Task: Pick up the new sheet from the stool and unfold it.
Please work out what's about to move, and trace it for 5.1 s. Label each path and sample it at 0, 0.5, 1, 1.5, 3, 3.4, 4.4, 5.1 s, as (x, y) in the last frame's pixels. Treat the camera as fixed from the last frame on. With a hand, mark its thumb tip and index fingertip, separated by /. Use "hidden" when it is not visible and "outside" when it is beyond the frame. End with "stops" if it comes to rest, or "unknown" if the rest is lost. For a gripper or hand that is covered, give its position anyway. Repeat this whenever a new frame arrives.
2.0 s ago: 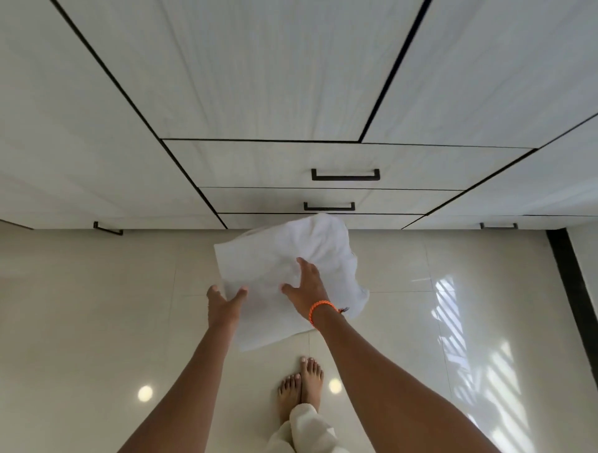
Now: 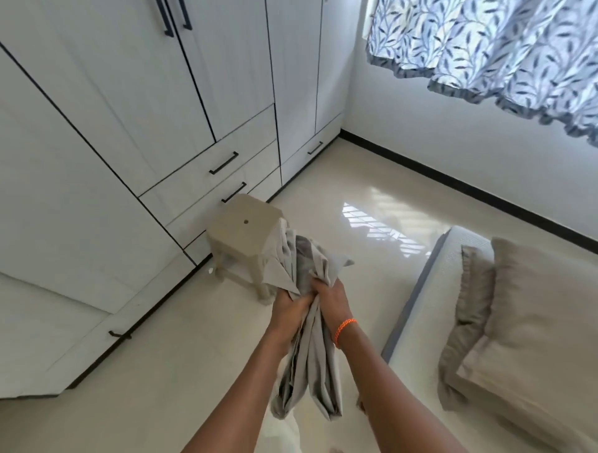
light grey bed sheet: (306, 322) outside outside outside outside outside outside outside
right hand: (308, 276)/(312, 275) (444, 398)/(441, 383) outside outside outside outside unknown

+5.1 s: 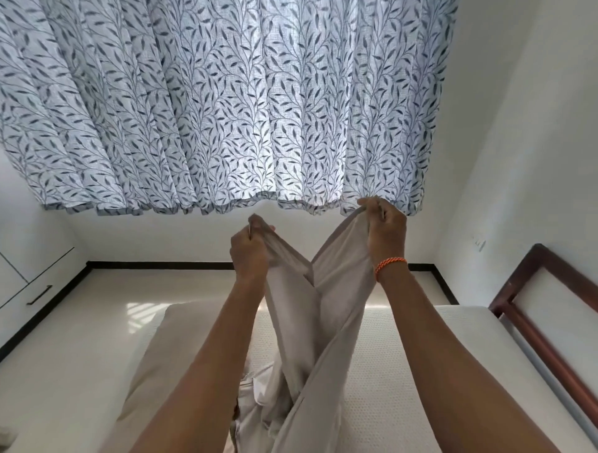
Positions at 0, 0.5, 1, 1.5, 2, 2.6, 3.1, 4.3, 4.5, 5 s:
light grey bed sheet: (308, 341) (320, 344) (321, 333) (306, 344) (311, 332) (296, 317) (292, 333) (294, 315) (303, 307) (305, 298)
left hand: (253, 220)/(272, 233) (340, 256)/(331, 267) (266, 283)/(276, 283) (316, 220)/(314, 228) (284, 270)/(287, 275) (301, 184)/(303, 185) (307, 220)/(294, 219) (286, 200)/(271, 220) (268, 218)/(265, 233) (235, 248)/(241, 251)
right hand: (371, 198)/(358, 202) (333, 196)/(324, 204) (395, 194)/(384, 194) (309, 240)/(317, 246) (332, 209)/(351, 220) (315, 206)/(324, 191) (308, 214)/(309, 217) (320, 184)/(326, 202) (341, 175)/(341, 190) (356, 160)/(347, 163)

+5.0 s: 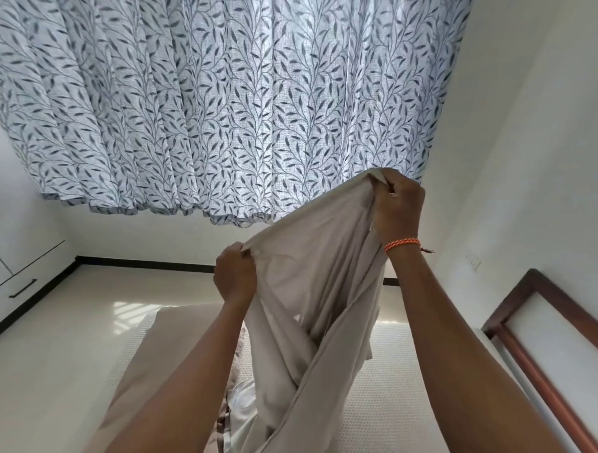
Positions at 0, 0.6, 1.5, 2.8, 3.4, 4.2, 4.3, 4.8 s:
light grey bed sheet: (313, 313) (300, 340) (305, 339) (288, 331) (300, 343) (308, 321) (312, 310) (333, 357)
left hand: (242, 256)/(248, 259) (322, 182)/(319, 186) (324, 202)/(325, 213) (213, 200)/(212, 199) (311, 208)/(308, 215) (264, 189)/(263, 195) (278, 187)/(275, 187) (320, 199)/(313, 223)
right hand: (375, 178)/(366, 179) (307, 215)/(313, 218) (324, 200)/(328, 201) (359, 238)/(360, 257) (323, 236)/(341, 244) (351, 190)/(338, 195) (353, 152)/(340, 159) (330, 200)/(356, 212)

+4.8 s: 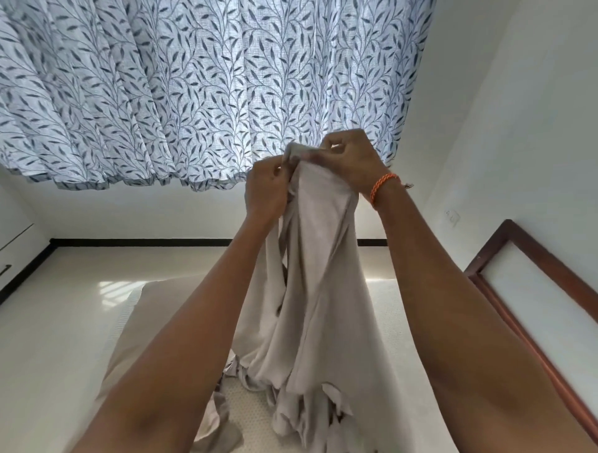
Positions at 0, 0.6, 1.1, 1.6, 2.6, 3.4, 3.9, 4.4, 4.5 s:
light grey bed sheet: (313, 313) (309, 319) (320, 327) (305, 328) (308, 320) (387, 364) (545, 391) outside outside
left hand: (292, 155)/(287, 182) (277, 166)/(280, 186) (327, 210)/(327, 209) (280, 200)/(293, 194) (299, 190)/(306, 175) (423, 236)/(430, 239) (580, 250)/outside outside outside
right hand: (302, 154)/(329, 166) (389, 263)/(385, 263) (336, 184)/(330, 187) (359, 257)/(366, 271) (322, 202)/(320, 199) (507, 320)/(497, 327) outside outside outside

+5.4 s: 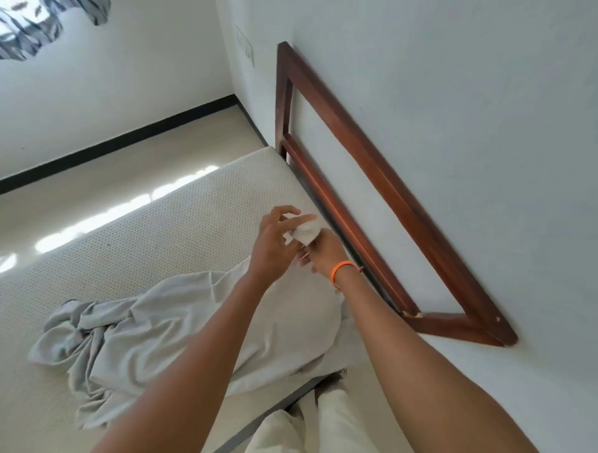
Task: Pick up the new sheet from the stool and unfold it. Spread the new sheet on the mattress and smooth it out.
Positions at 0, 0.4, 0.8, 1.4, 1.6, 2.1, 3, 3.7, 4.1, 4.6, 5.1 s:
light grey bed sheet: (224, 336) (260, 283) (270, 264) (253, 237) (251, 221) (257, 239) (227, 275) (237, 298) (234, 321) (243, 326) (246, 329)
left hand: (302, 236)/(312, 215) (270, 222)/(270, 214) (266, 234)/(254, 239) (203, 196)/(196, 196) (197, 162)/(188, 160) (236, 208)/(226, 180) (275, 285)/(277, 270) (264, 385)/(266, 384) (239, 358)/(237, 354) (234, 393)/(235, 389) (241, 428)/(246, 429)
right hand: (307, 243)/(299, 247) (333, 162)/(335, 171) (343, 140)/(337, 145) (294, 142)/(291, 139) (276, 112)/(275, 101) (271, 205)/(264, 168) (281, 255)/(280, 242) (292, 399)/(286, 385) (287, 366)/(279, 365) (333, 377)/(328, 370) (319, 422)/(338, 415)

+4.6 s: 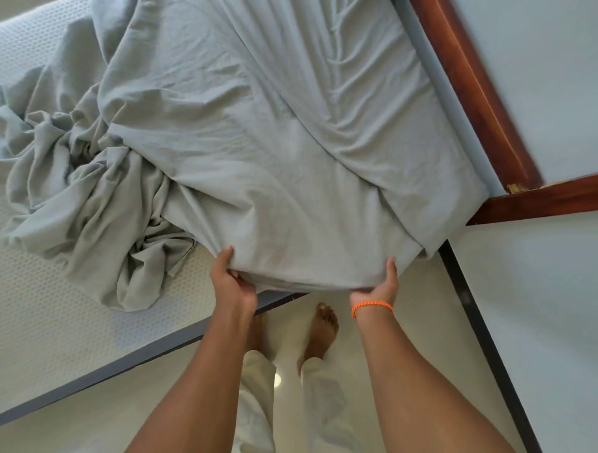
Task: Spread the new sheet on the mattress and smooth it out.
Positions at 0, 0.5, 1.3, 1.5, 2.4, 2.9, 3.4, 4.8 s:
light grey bed sheet: (262, 154) (264, 171) (180, 150) (124, 133) (77, 149) (64, 150) (57, 132) outside
left hand: (237, 246)/(239, 245) (243, 297)/(250, 299) (61, 221)/(81, 216) outside outside outside outside outside
right hand: (388, 254)/(378, 248) (352, 311)/(379, 308) (144, 236)/(148, 218) (73, 213)/(45, 146) outside outside/(21, 284) outside outside

